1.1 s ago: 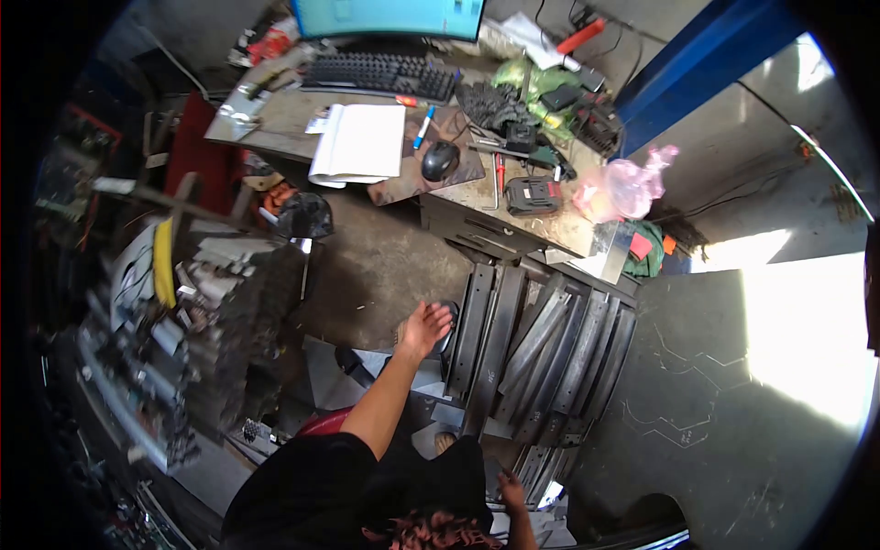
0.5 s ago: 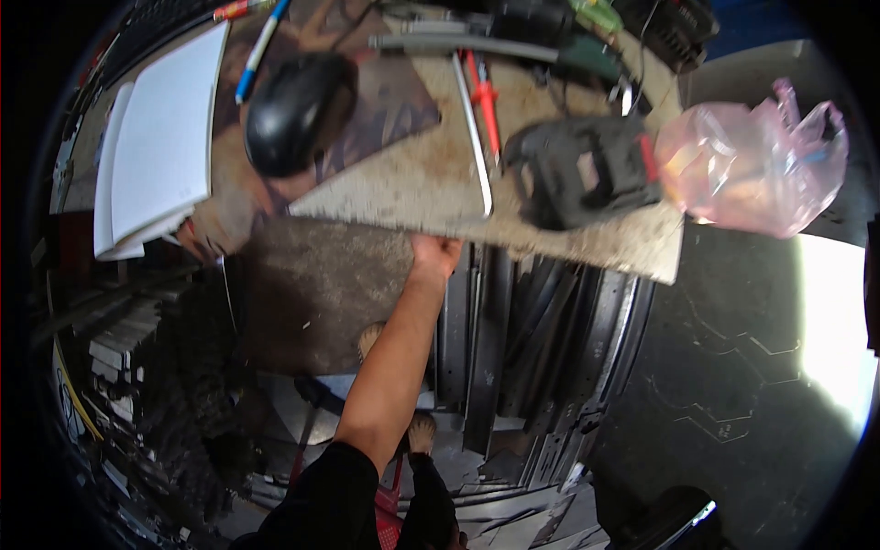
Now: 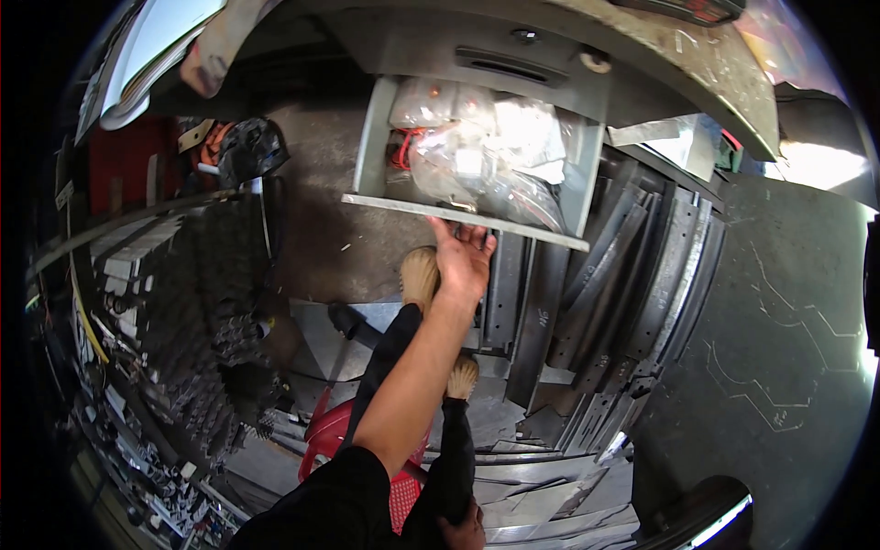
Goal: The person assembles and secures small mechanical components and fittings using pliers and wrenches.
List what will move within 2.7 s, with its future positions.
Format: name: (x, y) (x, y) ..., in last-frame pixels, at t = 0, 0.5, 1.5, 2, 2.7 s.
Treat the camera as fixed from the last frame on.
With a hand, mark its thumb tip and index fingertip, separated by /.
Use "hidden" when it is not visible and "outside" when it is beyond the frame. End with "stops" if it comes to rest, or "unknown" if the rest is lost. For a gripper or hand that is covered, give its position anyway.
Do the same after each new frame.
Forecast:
gray metal drawer: (474, 162) (480, 213) (485, 221) (480, 188) (486, 114)
small red and clear part: hidden (560, 152) (543, 195) (537, 411) (467, 540)
left hand: (426, 214)/(458, 214) (439, 301)/(453, 290) (434, 306)/(449, 294) (431, 239)/(469, 231) (353, 258)/(370, 247)
right hand: (438, 518)/(473, 501) (546, 331)/(551, 316) (544, 210)/(557, 199) (531, 422)/(537, 407) (464, 529)/(459, 519)

